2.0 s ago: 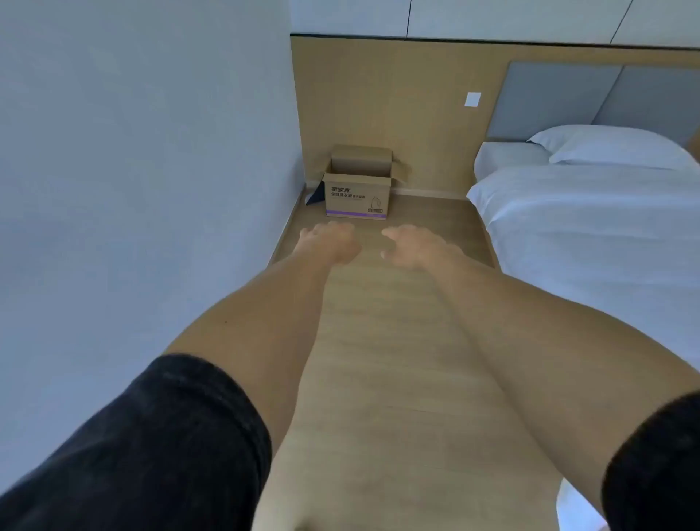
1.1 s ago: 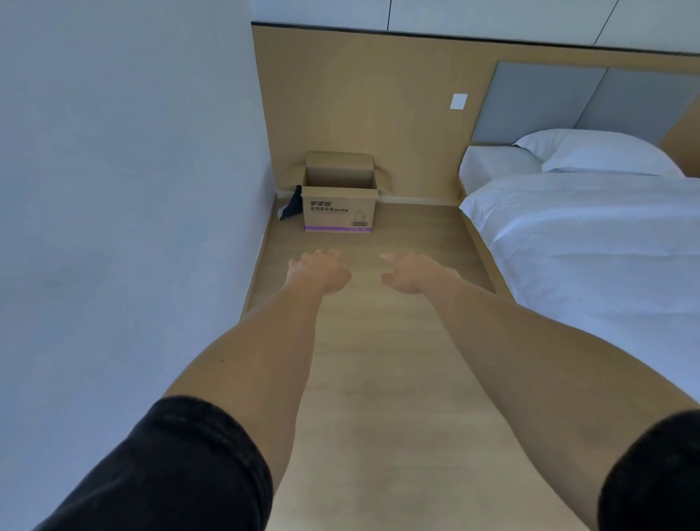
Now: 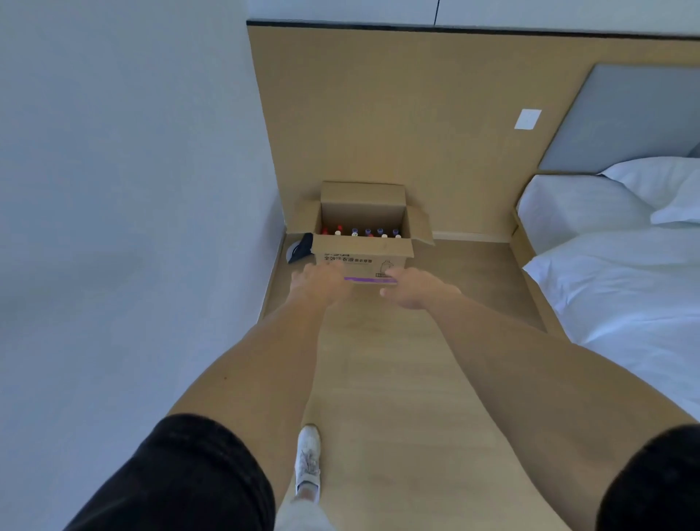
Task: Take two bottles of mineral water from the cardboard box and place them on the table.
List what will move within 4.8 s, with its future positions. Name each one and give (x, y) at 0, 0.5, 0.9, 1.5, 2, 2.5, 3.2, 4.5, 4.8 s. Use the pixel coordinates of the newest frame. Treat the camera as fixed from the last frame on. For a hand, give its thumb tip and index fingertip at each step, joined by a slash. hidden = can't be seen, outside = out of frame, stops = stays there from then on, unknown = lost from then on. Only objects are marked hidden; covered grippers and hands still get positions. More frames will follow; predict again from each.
left hand: (341, 283)/(340, 272) (336, 208)/(334, 208) (352, 177)/(349, 174) (353, 167)/(351, 168) (351, 172)/(352, 173) (358, 208)/(357, 208) (372, 233)/(371, 229) (370, 246)/(371, 240) (371, 234)/(369, 230)
right hand: (382, 290)/(390, 270) (371, 209)/(374, 207) (376, 174)/(384, 173) (380, 169)/(386, 170) (371, 174)/(375, 176) (380, 214)/(382, 213) (386, 235)/(388, 232) (385, 245)/(383, 241) (384, 238)/(383, 232)

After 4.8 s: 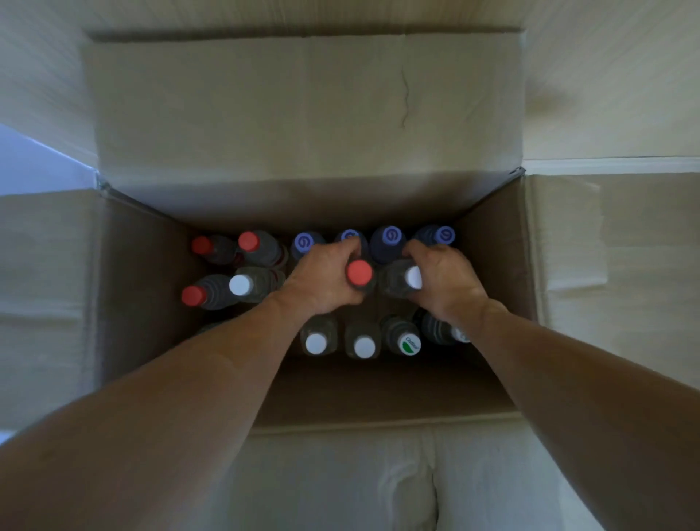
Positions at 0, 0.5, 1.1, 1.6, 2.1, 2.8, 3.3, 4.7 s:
red-capped water bottle with red label: (359, 277) (323, 220) hidden hidden hidden hidden hidden hidden
white-capped water bottle with red and white label: (402, 278) (406, 225) hidden hidden hidden hidden hidden hidden
left hand: (364, 294)/(355, 266) (356, 183)/(361, 154) unknown
right hand: (408, 290)/(406, 255) (411, 207)/(404, 167) unknown

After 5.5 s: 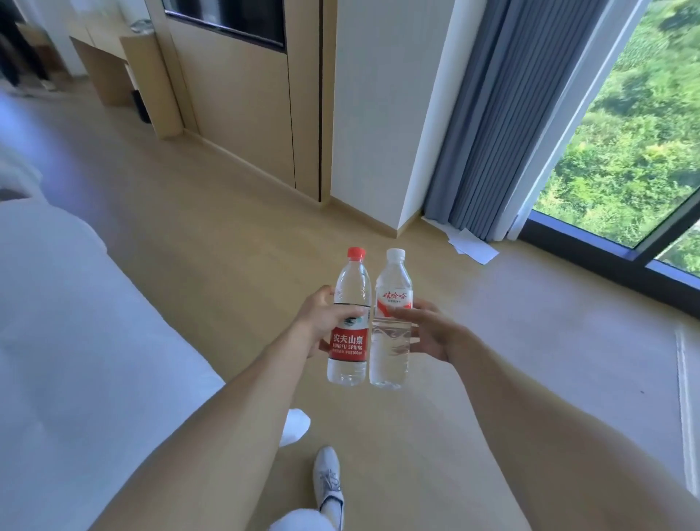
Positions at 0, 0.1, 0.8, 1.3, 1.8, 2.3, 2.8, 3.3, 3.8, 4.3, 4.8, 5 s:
red-capped water bottle with red label: (350, 320) (346, 287) (299, 178) (260, 148) (196, 120) (159, 99) (123, 77) (83, 64) (55, 50) (39, 34) (38, 27) (37, 21)
white-capped water bottle with red and white label: (392, 321) (382, 288) (324, 180) (282, 143) (215, 113) (179, 98) (143, 73) (103, 62) (74, 46) (55, 28) (56, 25) (53, 18)
left hand: (364, 311)/(352, 297) (359, 278)/(346, 268) (308, 170)/(293, 166) (267, 139)/(253, 143) (200, 112)/(190, 116) (162, 93)/(153, 94) (126, 70)/(116, 74) (84, 57)/(76, 60) (57, 44)/(49, 47) (39, 26)/(32, 31) (40, 22)/(36, 24) (39, 16)/(36, 18)
right hand: (384, 312)/(383, 307) (377, 280)/(375, 276) (318, 174)/(317, 175) (277, 138)/(274, 142) (209, 105)/(210, 112) (171, 90)/(174, 98) (135, 64)/(138, 76) (95, 55)/(100, 63) (67, 39)/(72, 47) (47, 20)/(52, 31) (48, 19)/(54, 26) (46, 11)/(52, 19)

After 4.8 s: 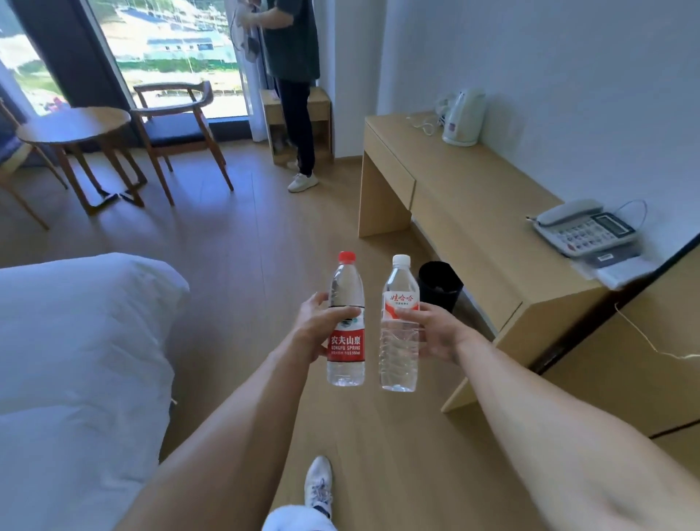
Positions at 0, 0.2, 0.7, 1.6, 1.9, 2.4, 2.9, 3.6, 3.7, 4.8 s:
red-capped water bottle with red label: (346, 322) (345, 260) (374, 184) (463, 125) (479, 119) (489, 117) (488, 119) (493, 105) (496, 104) (498, 108)
white-capped water bottle with red and white label: (399, 326) (395, 271) (411, 204) (482, 140) (495, 130) (506, 130) (504, 132) (502, 121) stops
left hand: (359, 312)/(342, 299) (358, 255)/(346, 247) (384, 181)/(376, 178) (470, 132)/(469, 129) (483, 130)/(485, 126) (488, 134)/(495, 121) (483, 134)/(495, 123) (507, 107)/(515, 101) (510, 105)/(518, 99) (499, 121)/(520, 98)
right hand: (390, 313)/(389, 311) (387, 255)/(387, 259) (407, 190)/(408, 193) (480, 132)/(488, 144) (494, 127)/(505, 139) (497, 138)/(514, 136) (495, 141)/(514, 137) (498, 129)/(520, 122) stops

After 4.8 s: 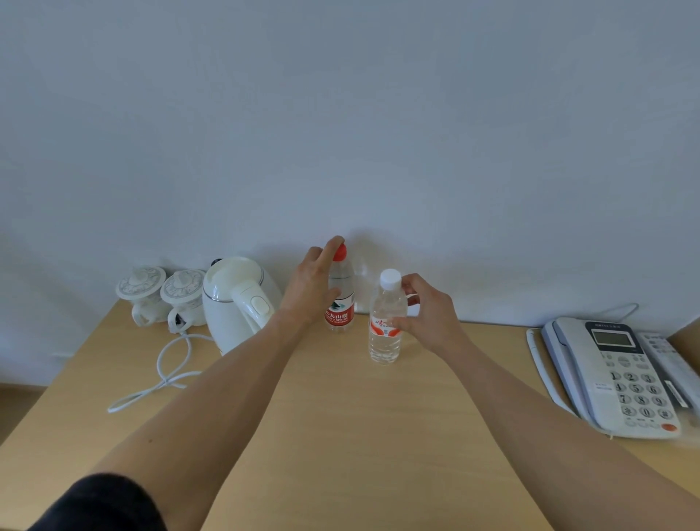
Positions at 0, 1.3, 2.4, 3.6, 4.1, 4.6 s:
red-capped water bottle with red label: (340, 292) (338, 290) (332, 274) hidden hidden hidden
white-capped water bottle with red and white label: (386, 317) (371, 289) (371, 329) hidden hidden hidden
left hand: (335, 293)/(340, 243) (336, 285)/(337, 242) (419, 264)/(411, 235) unknown
right hand: (389, 324)/(397, 290) (371, 290)/(387, 270) (450, 305)/(465, 283) unknown

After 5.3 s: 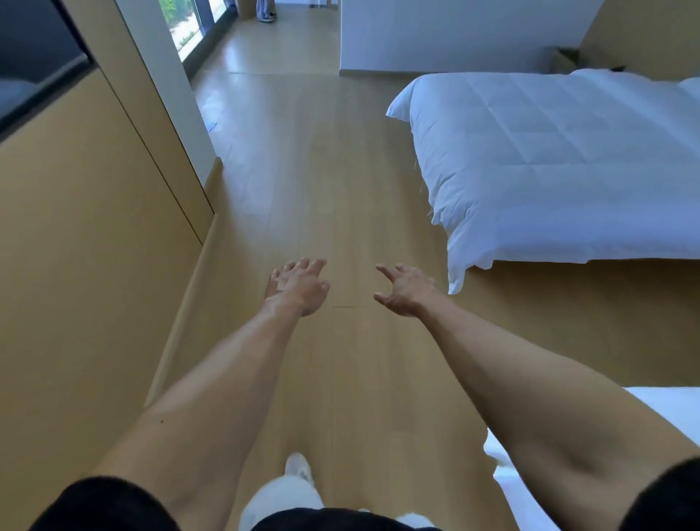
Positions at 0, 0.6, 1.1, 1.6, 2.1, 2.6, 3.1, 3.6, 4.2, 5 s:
left hand: (324, 281)/(323, 259) (319, 168)/(315, 155) (319, 121)/(315, 115) (320, 77)/(314, 77) (327, 53)/(324, 54) (333, 36)/(332, 38) (351, 16)/(349, 16) (376, 8)/(376, 9) outside outside
right hand: (374, 292)/(380, 265) (352, 172)/(359, 161) (342, 124)/(348, 119) (342, 87)/(346, 84) (343, 58)/(346, 56) (346, 42)/(350, 41) (361, 23)/(365, 21) (383, 15)/(388, 13) (403, 4)/(410, 3) (456, 2)/(464, 3)

